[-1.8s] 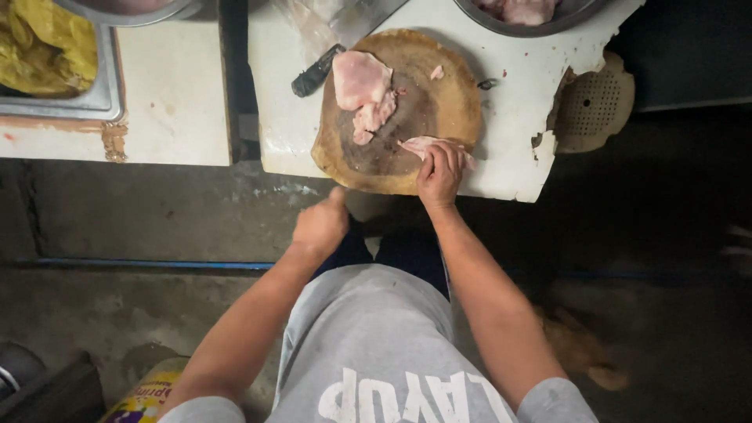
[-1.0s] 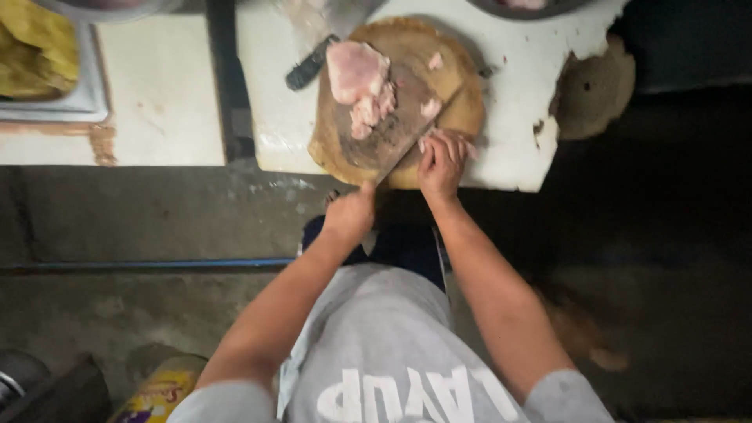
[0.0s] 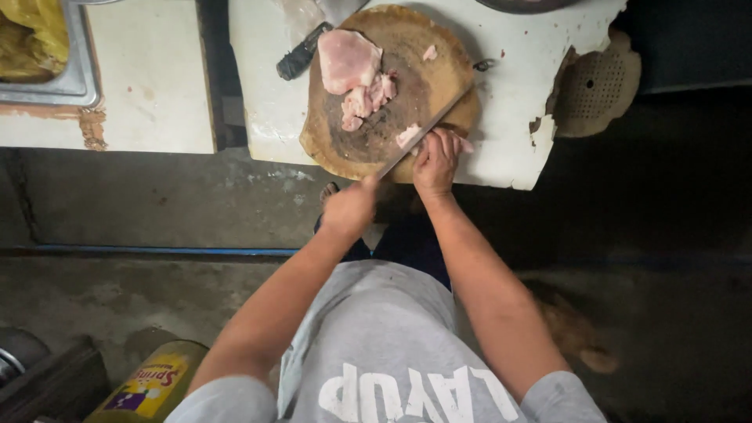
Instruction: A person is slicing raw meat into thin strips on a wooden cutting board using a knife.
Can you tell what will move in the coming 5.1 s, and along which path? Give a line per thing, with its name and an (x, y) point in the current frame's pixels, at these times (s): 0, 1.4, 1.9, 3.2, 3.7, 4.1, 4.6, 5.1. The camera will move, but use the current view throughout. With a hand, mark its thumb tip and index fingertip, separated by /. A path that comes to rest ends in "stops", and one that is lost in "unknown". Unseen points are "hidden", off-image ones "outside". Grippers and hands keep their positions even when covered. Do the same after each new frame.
long kitchen knife: (414, 142) hidden (360, 151) (386, 181) (380, 184) (374, 186) (392, 170) (421, 137)
small fatty meat strip: (443, 139) (436, 136) (434, 136) (432, 141) (425, 133) (427, 140) (432, 138) (435, 141)
left hand: (370, 202)/(368, 195) (350, 195)/(345, 179) (340, 201)/(331, 191) (347, 232)/(347, 218) (357, 198)/(353, 187) (331, 241)/(329, 225) (352, 224)/(350, 205) (383, 191)/(385, 174)
right hand: (426, 139)/(424, 138) (429, 141)/(431, 134) (431, 143)/(432, 135) (431, 142)/(431, 138) (434, 143)/(433, 139) (432, 142)/(431, 138) (432, 142)/(431, 138) (442, 145)/(442, 138)

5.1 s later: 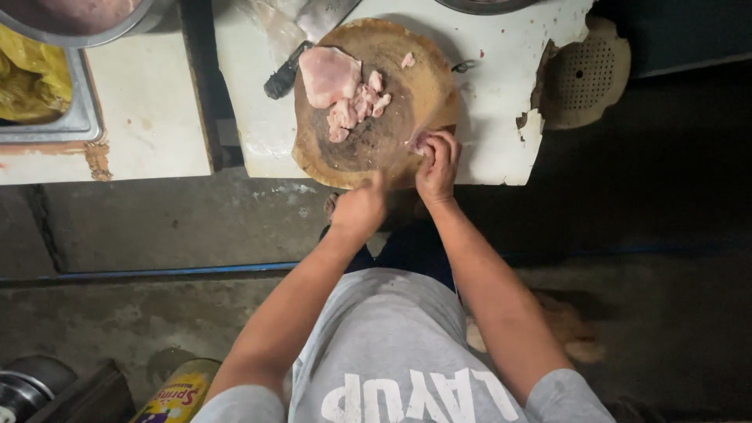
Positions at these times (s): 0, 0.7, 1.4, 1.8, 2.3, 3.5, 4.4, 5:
long kitchen knife: (408, 142) (413, 146) (395, 170) (387, 160) (401, 173) (411, 158) (379, 193) (415, 150)
small fatty meat strip: (421, 145) (421, 141) (419, 147) (423, 148) (426, 147) (426, 145) (427, 143) (437, 148)
left hand: (376, 198)/(376, 181) (377, 199)/(377, 191) (360, 225)/(358, 206) (358, 211)/(355, 202) (361, 238)/(361, 221) (374, 216)/(372, 202) (344, 248)/(342, 232) (381, 205)/(376, 193)
right hand: (428, 148)/(427, 141) (424, 145)/(424, 146) (421, 148)/(421, 145) (428, 148)/(424, 145) (429, 147)/(429, 145) (433, 148)/(432, 146) (434, 149)/(438, 146) (441, 155)/(447, 141)

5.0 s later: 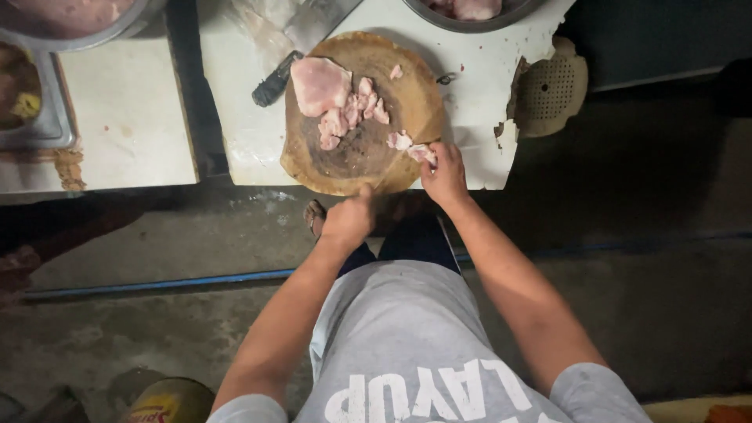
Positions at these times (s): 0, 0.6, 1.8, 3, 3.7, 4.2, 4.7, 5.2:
long kitchen knife: (402, 156) (367, 167) (393, 129) (362, 179) (393, 149) (385, 161) (377, 176) (406, 134)
small fatty meat strip: (422, 154) (442, 148) (398, 139) (394, 138) (403, 134) (402, 138) (403, 139) (409, 133)
left hand: (369, 209)/(364, 198) (346, 225)/(342, 218) (361, 185)/(361, 174) (332, 226)/(331, 214) (357, 215)/(357, 197) (347, 223)/(346, 204) (347, 238)/(344, 215) (380, 196)/(377, 175)
right hand: (425, 161)/(431, 147) (441, 153)/(451, 148) (404, 132)/(402, 133) (404, 131)/(402, 129) (409, 133)/(408, 133) (411, 131)/(409, 131) (409, 132)/(407, 131) (422, 132)/(418, 130)

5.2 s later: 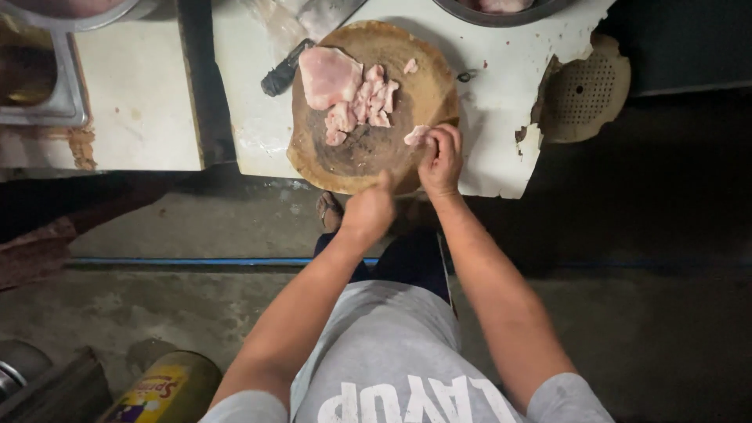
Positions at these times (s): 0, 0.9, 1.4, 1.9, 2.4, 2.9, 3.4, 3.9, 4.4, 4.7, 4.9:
long kitchen knife: (417, 136) (412, 142) (362, 179) (352, 214) (341, 226) (370, 146) (368, 156) (334, 144) (346, 150) (338, 156) (350, 157)
broad pink meat slab: (329, 75) (329, 75) (329, 75) (323, 72) (345, 81) (441, 106) (415, 124) (437, 108) (440, 87) (426, 102) (422, 105)
left hand: (384, 200)/(384, 177) (381, 211)/(379, 202) (347, 233)/(345, 223) (346, 258)/(345, 254) (329, 265)/(329, 261) (345, 201)/(348, 202) (348, 220)/(349, 217) (320, 219)/(317, 220) (335, 201)/(329, 200) (326, 216)/(321, 215) (332, 225)/(329, 226)
right hand: (433, 137)/(429, 134) (424, 135)/(420, 133) (422, 134)/(419, 134) (334, 55)/(323, 34) (337, 78)/(335, 62) (437, 103)/(462, 89) (446, 129)/(455, 111) (443, 114)/(437, 109) (449, 104)/(446, 96) (426, 146)/(429, 141) (443, 115)/(448, 107)

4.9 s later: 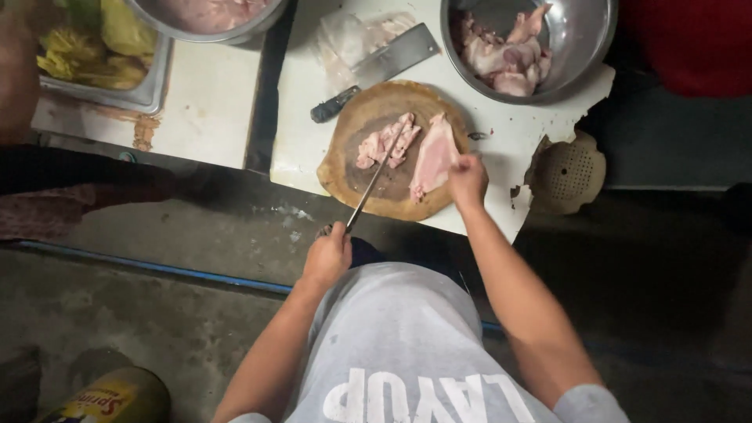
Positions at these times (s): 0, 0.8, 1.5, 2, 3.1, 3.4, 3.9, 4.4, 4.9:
long kitchen knife: (372, 182) (420, 180) (413, 184) (430, 164) (336, 212) (318, 219) (319, 221) (395, 174) (413, 167)
broad pink meat slab: (435, 157) (435, 151) (436, 150) (439, 149) hidden hidden (402, 137) (420, 148) (431, 150)
left hand: (345, 237)/(341, 238) (385, 220)/(386, 210) (377, 222)/(378, 213) (401, 201)/(400, 192) (321, 272)/(322, 258) (308, 274)/(310, 258) (307, 259)/(308, 256) (355, 218)/(360, 204) (376, 220)/(375, 211)
right hand: (452, 168)/(457, 162) (449, 156)/(450, 153) (451, 156)/(453, 154) (447, 159)/(453, 155) (210, 152)/(204, 136) (223, 149)/(213, 123) (398, 155)/(413, 127) (418, 165)/(426, 156) (438, 157)/(443, 156)

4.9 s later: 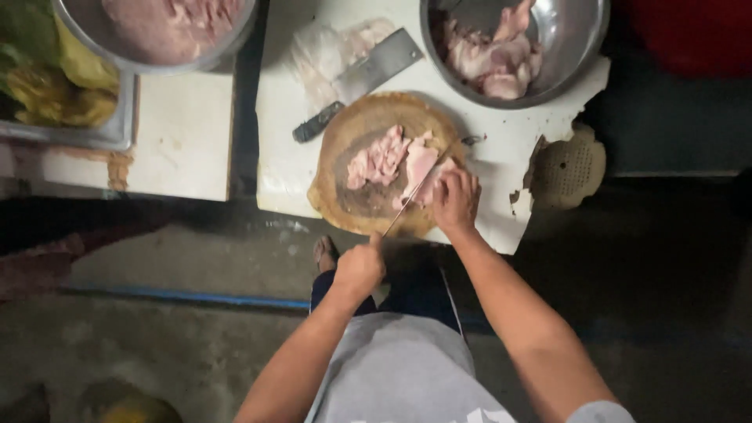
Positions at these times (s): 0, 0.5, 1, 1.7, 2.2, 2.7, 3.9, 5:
long kitchen knife: (410, 197) (414, 196) (375, 223) (398, 215) (374, 182) (418, 181) (432, 180) (382, 229)
broad pink meat slab: (428, 174) (430, 170) (427, 184) (460, 188) (437, 196) (426, 197) (442, 188) (431, 189)
thick pink meat strip: hidden (415, 167) (409, 157) (401, 146) (388, 137) (377, 135) stops
left hand: (376, 257)/(375, 246) (388, 263)/(385, 243) (352, 281)/(349, 265) (363, 275)/(364, 262) (357, 222)/(359, 222) (388, 231)/(388, 220) (399, 235)/(399, 233) (353, 287)/(353, 271)
right hand: (436, 183)/(441, 181) (435, 184)/(440, 176) (437, 186)/(437, 166) (471, 188)/(478, 179) (448, 196)/(449, 179) (421, 203)/(419, 200) (428, 196)/(428, 193) (425, 196)/(426, 192)

